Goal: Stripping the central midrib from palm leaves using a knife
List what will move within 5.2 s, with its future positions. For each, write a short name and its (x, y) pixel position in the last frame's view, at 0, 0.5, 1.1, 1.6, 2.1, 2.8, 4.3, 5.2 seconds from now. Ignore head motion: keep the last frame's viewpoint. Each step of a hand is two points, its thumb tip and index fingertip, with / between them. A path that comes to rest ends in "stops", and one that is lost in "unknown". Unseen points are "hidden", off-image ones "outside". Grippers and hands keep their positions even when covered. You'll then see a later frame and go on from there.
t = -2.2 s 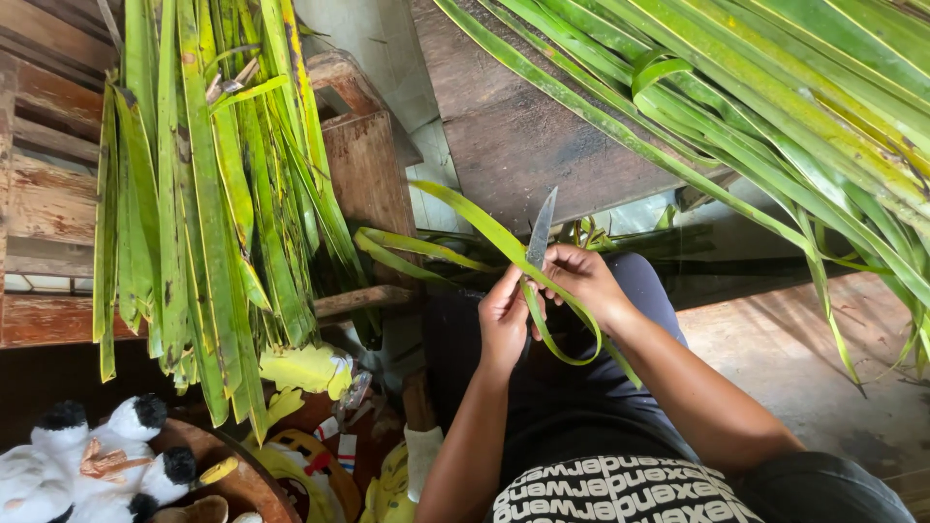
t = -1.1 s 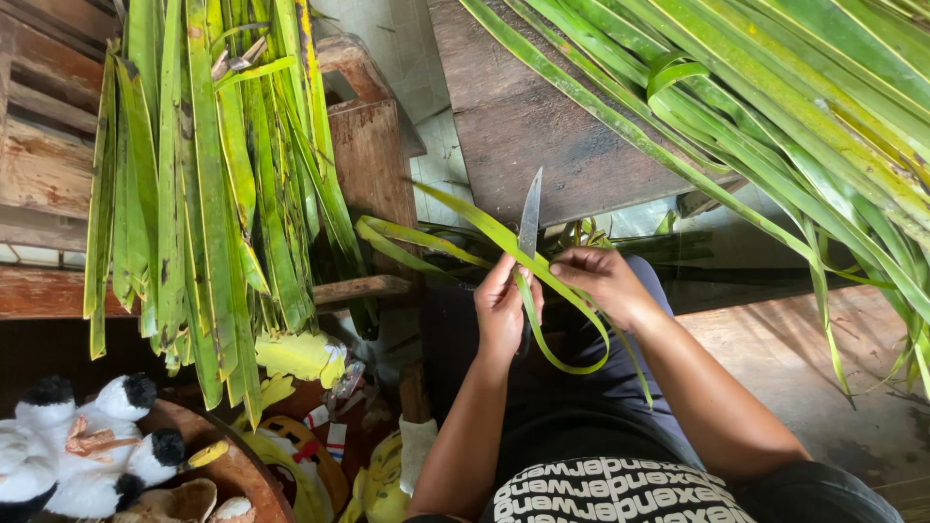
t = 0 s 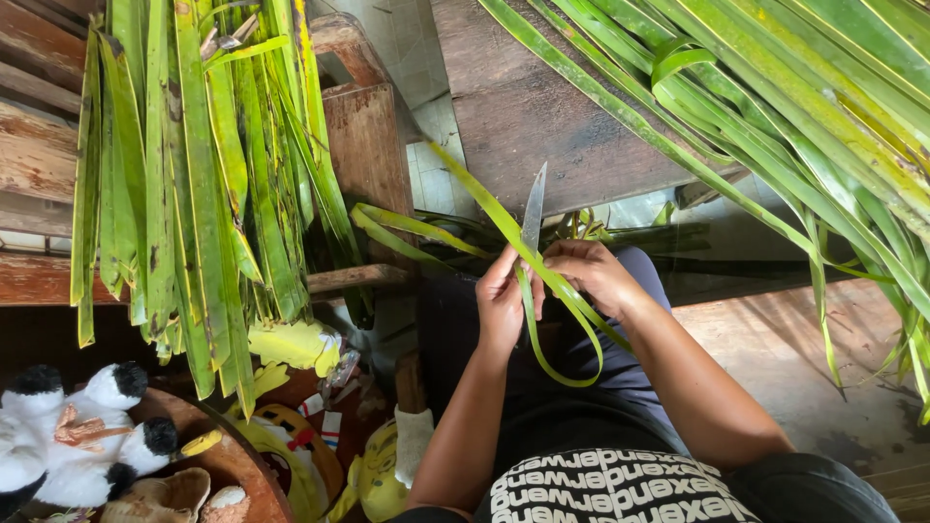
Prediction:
black-handled knife: (527, 250) (528, 250) (529, 250) (521, 248) (519, 251) (521, 253) (508, 246) (497, 245)
left hand: (525, 265)/(517, 229) (524, 267)/(516, 233) (523, 266)/(517, 232) (519, 265)/(508, 231) (517, 265)/(509, 230) (519, 267)/(509, 231) (506, 261)/(494, 228) (492, 259)/(488, 230)
right hand: (548, 262)/(546, 263) (534, 257)/(531, 257) (533, 254)/(530, 256) (541, 247)/(535, 249) (540, 258)/(536, 263) (534, 258)/(530, 263) (526, 254)/(523, 255) (531, 250)/(523, 248)

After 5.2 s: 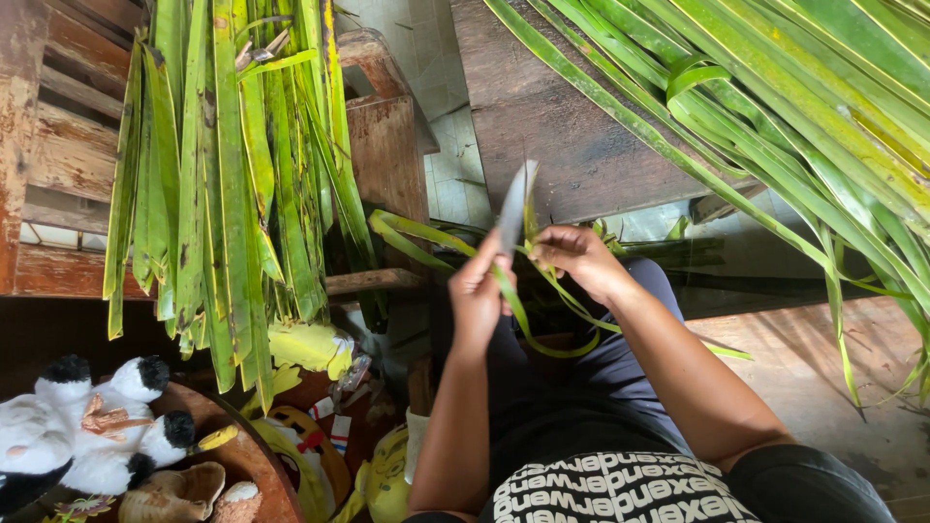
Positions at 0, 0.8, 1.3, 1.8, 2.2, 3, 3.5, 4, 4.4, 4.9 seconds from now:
black-handled knife: (504, 247) (460, 265) (510, 273) (481, 257) (533, 273) (546, 278) (548, 280) (545, 279) (544, 276) (537, 273)
green palm leaf with midrib: (549, 273) (541, 243) (540, 238) (548, 264) (569, 258) (578, 261) (579, 260) (582, 260) (580, 260) (581, 268)
left hand: (499, 262)/(496, 232) (455, 285)/(440, 231) (515, 279)/(511, 238) (484, 260)/(469, 223) (536, 285)/(519, 232) (546, 286)/(542, 241) (550, 291)/(546, 246) (545, 287)/(546, 245) (546, 285)/(542, 243) (544, 278)/(534, 237)
right hand: (538, 253)/(530, 251) (541, 241)/(530, 230) (521, 259)/(525, 265) (535, 271)/(527, 256) (546, 260)/(541, 261) (560, 258)/(561, 261) (562, 248)/(571, 261) (562, 249)/(573, 266) (559, 252)/(569, 268) (553, 255)/(555, 262)

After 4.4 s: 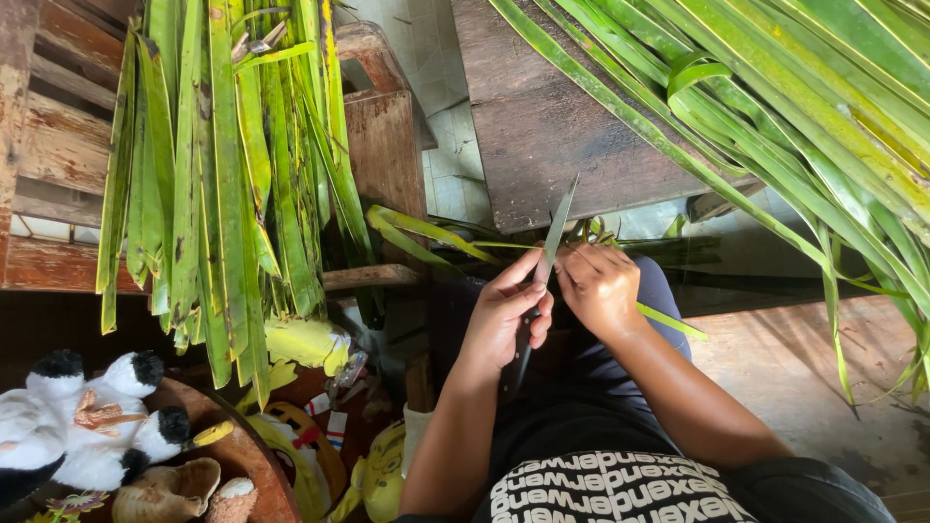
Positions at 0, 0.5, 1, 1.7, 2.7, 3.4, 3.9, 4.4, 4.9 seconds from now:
black-handled knife: (541, 279) (534, 276) (518, 269) (545, 286) (539, 284) (504, 259) (537, 275) (520, 267) (509, 261)
left hand: (542, 288)/(538, 246) (541, 281)/(530, 239) (523, 277)/(505, 230) (547, 296)/(535, 244) (545, 289)/(536, 242) (509, 261)/(493, 222) (544, 279)/(527, 231) (526, 270)/(511, 228) (512, 264)/(488, 223)
right hand: (555, 254)/(566, 270) (549, 257)/(551, 265) (547, 259)/(546, 262) (553, 262)/(553, 263) (555, 260)/(553, 264) (550, 262)/(546, 261) (555, 254)/(552, 250) (552, 255)/(550, 253) (560, 253)/(559, 248)

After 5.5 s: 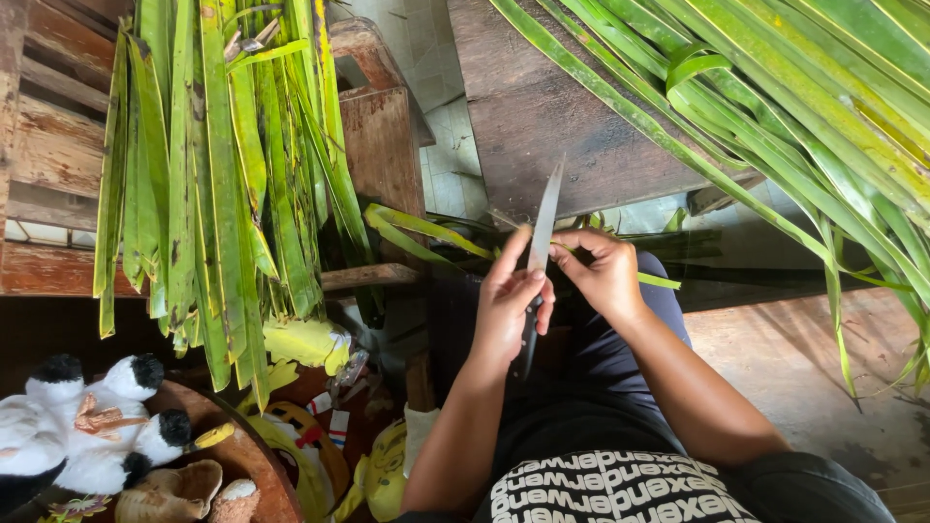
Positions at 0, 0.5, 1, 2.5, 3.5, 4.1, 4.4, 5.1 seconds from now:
black-handled knife: (535, 270) (544, 276) (548, 275) (516, 261) (517, 264) (531, 269) (530, 268) (555, 282)
green palm leaf with midrib: (573, 254) (578, 252) (593, 254) (575, 260) (565, 259) (564, 254) (566, 255) (577, 246)
left hand: (544, 273)/(522, 226) (549, 283)/(534, 235) (549, 280)/(540, 236) (521, 262)/(497, 217) (523, 269)/(500, 221) (538, 273)/(522, 227) (533, 275)/(517, 229) (559, 292)/(547, 237)
right hand: (550, 252)/(549, 244) (558, 255)/(557, 253) (558, 245)/(561, 251) (558, 253)/(556, 247) (553, 254)/(551, 247) (553, 256)/(551, 248) (551, 256)/(551, 249) (570, 250)/(569, 250)

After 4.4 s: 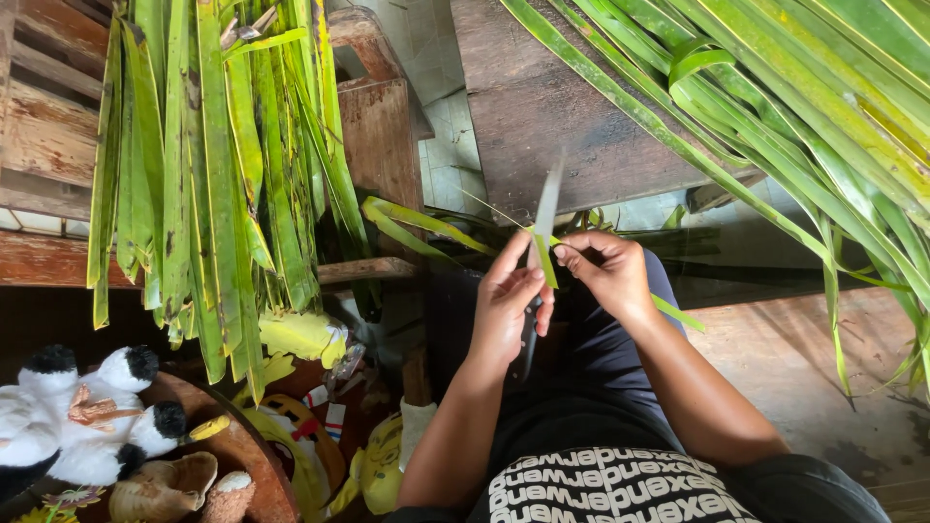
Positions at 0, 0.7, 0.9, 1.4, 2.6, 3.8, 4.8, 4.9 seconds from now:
black-handled knife: (536, 264) (561, 279) (562, 279) (560, 279) (535, 266) (527, 262) (541, 274) (555, 285)
left hand: (540, 272)/(524, 225) (565, 290)/(554, 234) (567, 291)/(558, 236) (566, 285)/(560, 237) (541, 269)/(527, 226) (533, 265)/(513, 219) (545, 285)/(532, 238) (559, 295)/(548, 243)
right hand: (558, 253)/(558, 247) (578, 248)/(577, 248) (581, 245)/(581, 249) (576, 245)/(577, 250) (569, 254)/(565, 254) (573, 251)/(571, 253) (557, 262)/(556, 255) (562, 263)/(563, 259)

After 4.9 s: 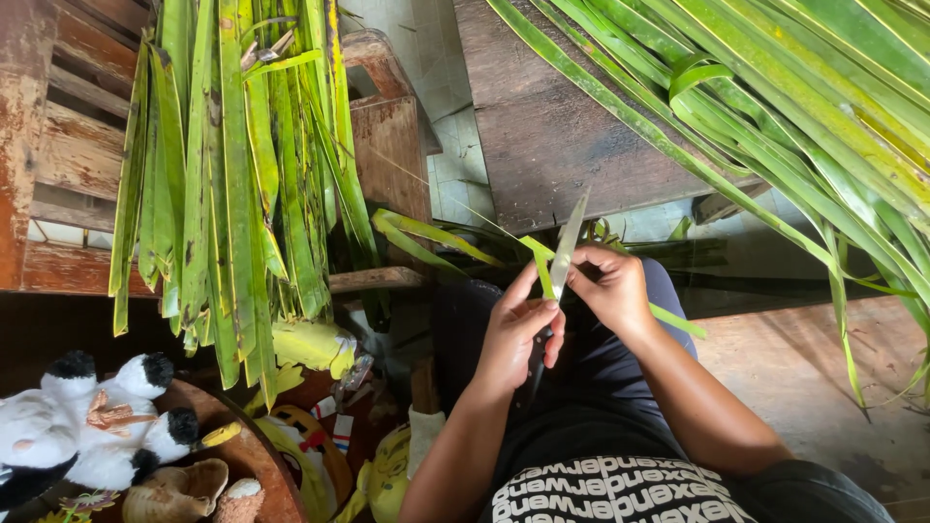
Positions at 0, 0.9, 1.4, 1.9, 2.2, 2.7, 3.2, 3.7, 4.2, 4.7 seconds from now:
black-handled knife: (554, 293) (544, 297) (542, 292) (541, 285) (537, 284) (529, 281) (525, 283) (527, 281) (554, 307) (550, 299)
left hand: (558, 303)/(546, 253) (546, 304)/(539, 262) (548, 300)/(538, 258) (547, 299)/(537, 260) (544, 294)/(532, 254) (536, 288)/(522, 247) (531, 287)/(514, 246) (531, 289)/(512, 244) (555, 317)/(543, 267) (553, 301)/(544, 259)
right hand: (561, 272)/(561, 268) (553, 268)/(558, 270) (556, 276)/(559, 272) (560, 274)/(561, 272) (554, 277)/(553, 269) (555, 279)/(551, 273) (560, 278)/(558, 267) (563, 288)/(558, 289) (569, 279)/(570, 282) (561, 274)/(567, 273)

